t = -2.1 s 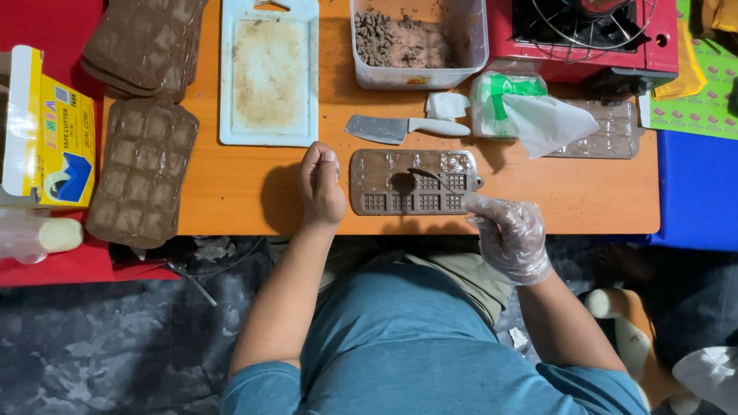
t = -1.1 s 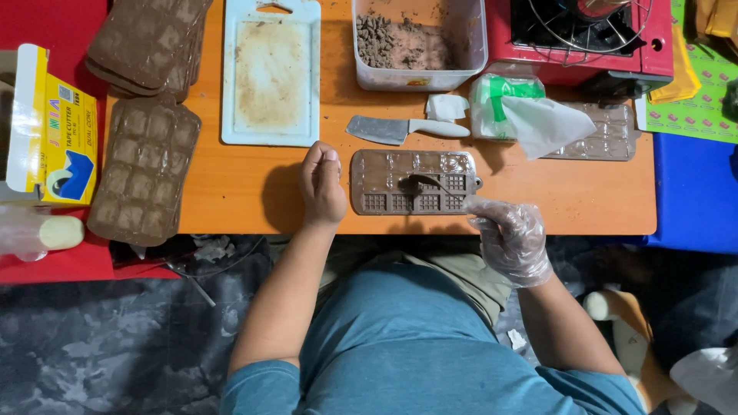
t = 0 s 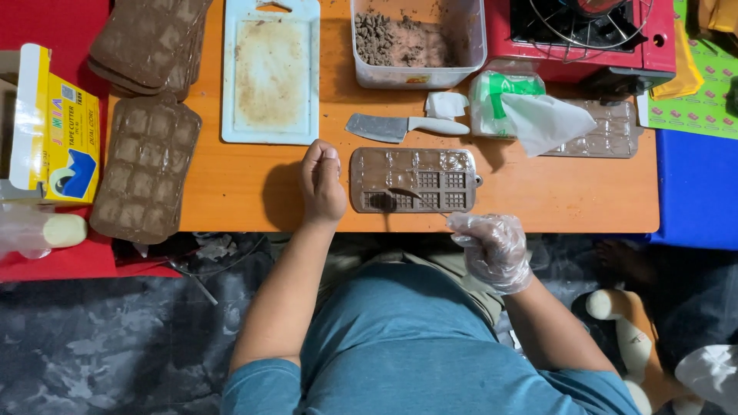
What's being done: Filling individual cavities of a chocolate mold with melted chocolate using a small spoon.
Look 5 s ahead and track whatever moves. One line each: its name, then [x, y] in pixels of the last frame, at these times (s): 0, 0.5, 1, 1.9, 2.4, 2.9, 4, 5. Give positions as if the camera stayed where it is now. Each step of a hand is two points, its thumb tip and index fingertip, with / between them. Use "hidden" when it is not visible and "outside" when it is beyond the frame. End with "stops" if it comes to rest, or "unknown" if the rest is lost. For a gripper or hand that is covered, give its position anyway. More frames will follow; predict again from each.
small metal spoon: [426, 203] [411, 185] [418, 182] [443, 189] [448, 198] [448, 204] [492, 193] [479, 181]
right hand: [471, 221]/[462, 221] [445, 214]/[436, 209] [451, 206]/[441, 204] [478, 208]/[468, 209] [479, 218]/[473, 218] [484, 225]/[476, 225] [511, 247]/[537, 238] [513, 214]/[511, 207]

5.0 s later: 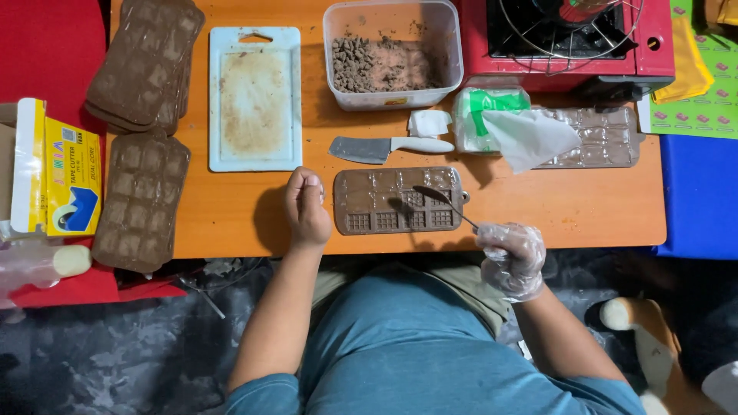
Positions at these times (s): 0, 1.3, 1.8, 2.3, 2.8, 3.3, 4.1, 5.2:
small metal spoon: [452, 206] outside outside outside outside outside outside [482, 194]
right hand: [489, 238]/[482, 233] outside outside outside outside outside outside [565, 206]/[555, 201]

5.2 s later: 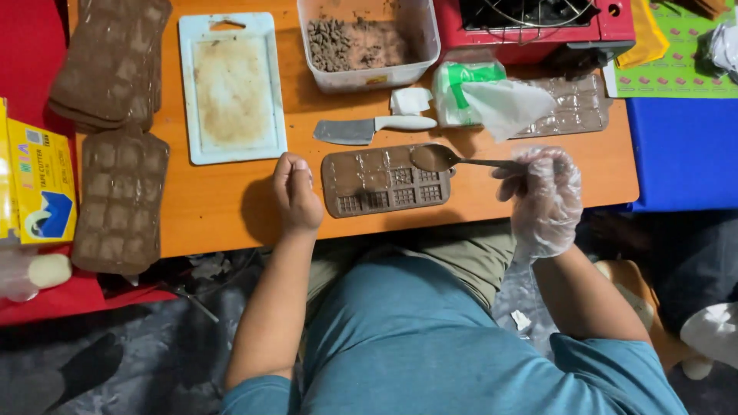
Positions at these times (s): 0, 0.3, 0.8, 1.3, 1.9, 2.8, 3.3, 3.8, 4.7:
small metal spoon: [466, 161] [451, 179] [443, 179] [432, 181] [426, 182] [424, 182] [430, 184] [428, 189] [421, 179]
right hand: [543, 163]/[534, 160] [503, 199]/[499, 194] [487, 210]/[488, 202] [473, 209]/[466, 208] [471, 209]/[459, 208] [460, 205]/[449, 205] [465, 209]/[460, 208] [469, 212]/[454, 209] [470, 212]/[445, 202]

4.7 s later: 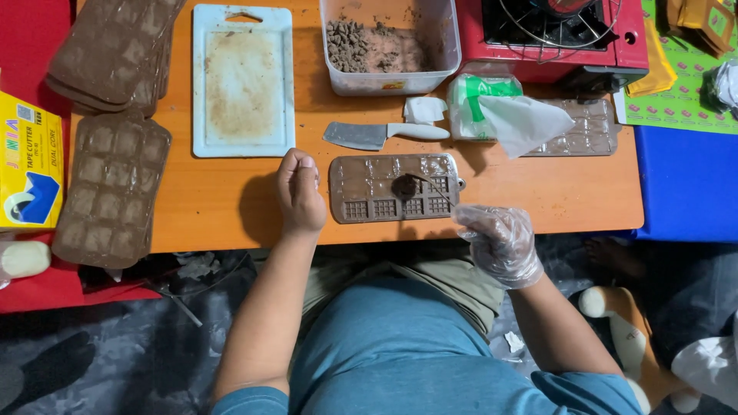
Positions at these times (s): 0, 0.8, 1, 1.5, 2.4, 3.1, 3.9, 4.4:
small metal spoon: [438, 190] [434, 208] [438, 207] [431, 217] [454, 208] [454, 203] [452, 195] [455, 194]
right hand: [486, 228]/[463, 216] [464, 234]/[464, 233] [461, 236]/[467, 233] [462, 243]/[458, 245] [481, 238]/[478, 235] [487, 235]/[486, 232] [484, 231]/[483, 224] [483, 231]/[482, 224]

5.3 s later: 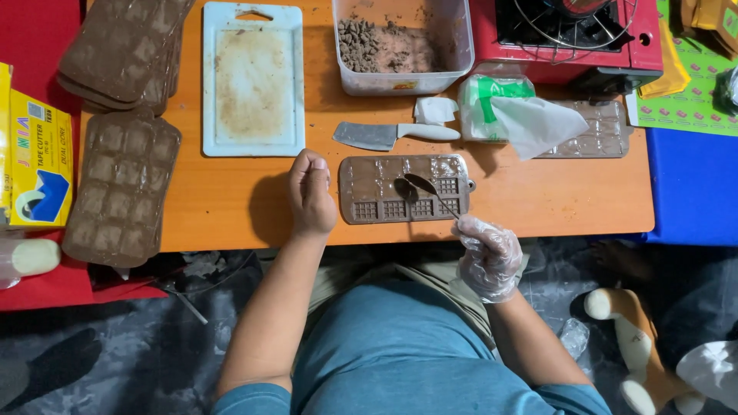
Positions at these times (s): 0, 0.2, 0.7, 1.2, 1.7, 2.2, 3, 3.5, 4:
small metal spoon: [439, 197] [441, 197] [443, 200] [464, 198] [466, 199] [463, 203] [461, 197] [464, 198] [467, 199]
right hand: [480, 233]/[465, 223] [477, 234]/[469, 223] [481, 235]/[467, 226] [494, 233]/[492, 226] [505, 236]/[493, 227] [502, 235]/[493, 231] [500, 233]/[487, 224] [504, 241]/[492, 227] [505, 233]/[495, 224]

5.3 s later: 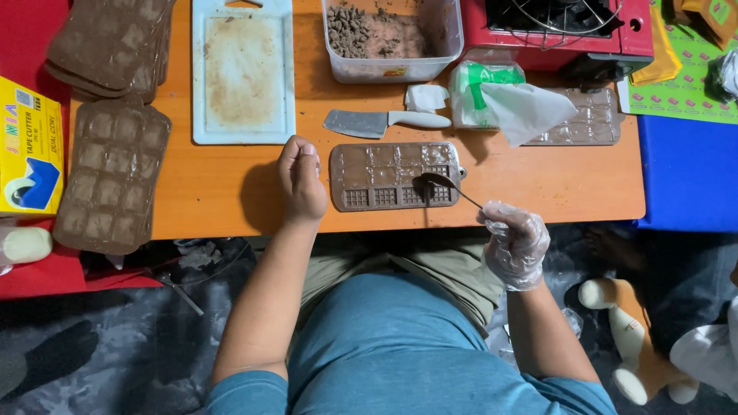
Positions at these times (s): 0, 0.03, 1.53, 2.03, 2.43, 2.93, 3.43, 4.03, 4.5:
small metal spoon: [459, 191] [459, 194] [432, 197] [394, 218] [401, 223] [465, 217] [468, 205] [493, 188] [466, 185]
right hand: [496, 220]/[490, 214] [495, 224]/[490, 217] [465, 233]/[465, 227] [432, 252]/[428, 255] [433, 254]/[426, 255] [492, 250]/[492, 253] [493, 242]/[496, 240] [524, 226]/[537, 225] [506, 216]/[510, 213]

